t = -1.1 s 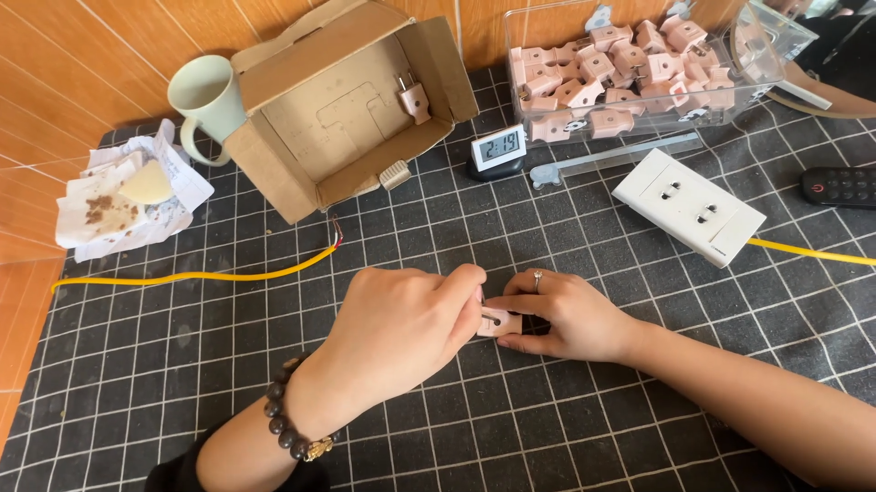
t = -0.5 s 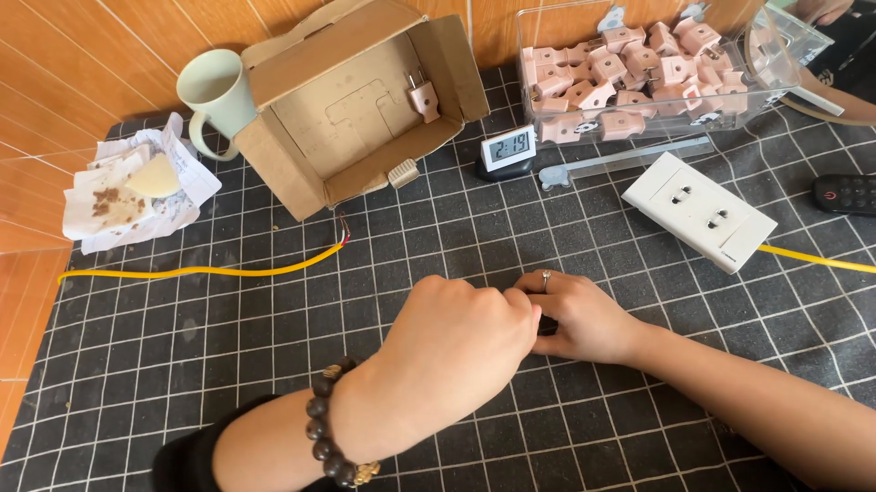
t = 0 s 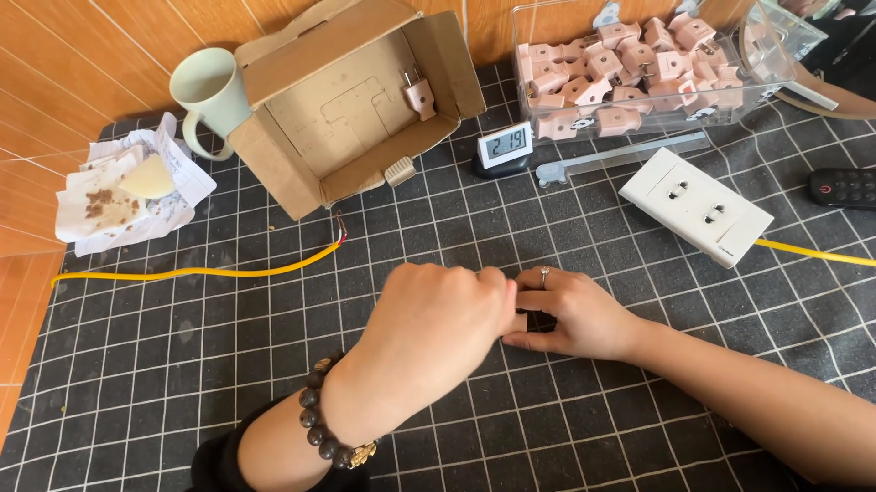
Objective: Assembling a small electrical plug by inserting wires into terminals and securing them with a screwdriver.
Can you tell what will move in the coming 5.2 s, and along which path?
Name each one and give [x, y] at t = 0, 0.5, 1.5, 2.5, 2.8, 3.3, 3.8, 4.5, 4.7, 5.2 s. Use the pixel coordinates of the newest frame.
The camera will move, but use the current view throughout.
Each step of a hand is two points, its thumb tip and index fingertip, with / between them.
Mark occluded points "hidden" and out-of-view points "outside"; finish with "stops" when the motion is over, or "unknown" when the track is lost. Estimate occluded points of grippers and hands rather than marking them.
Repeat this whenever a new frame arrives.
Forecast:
pink electrical plug: [517, 323] hidden hidden hidden hidden hidden hidden [506, 304] [540, 248] [533, 250]
small yellow-handled screwdriver: hidden hidden hidden hidden hidden hidden hidden [450, 192] [469, 212] hidden
left hand: [510, 286]/[467, 324] [502, 330]/[496, 365] [500, 333]/[505, 319] [502, 335]/[516, 315] [495, 325]/[506, 303] [506, 336]/[511, 309] [497, 324]/[511, 302] [451, 213]/[460, 183] [472, 220]/[485, 201] [542, 276]/[528, 234]
right hand: [511, 340]/[509, 315] [526, 322]/[494, 305] [521, 334]/[515, 312] [520, 332]/[517, 314] [518, 337]/[514, 318] [517, 336]/[511, 315] [513, 335]/[507, 309] [511, 322]/[503, 289] [540, 276]/[544, 239] [532, 281]/[536, 244]

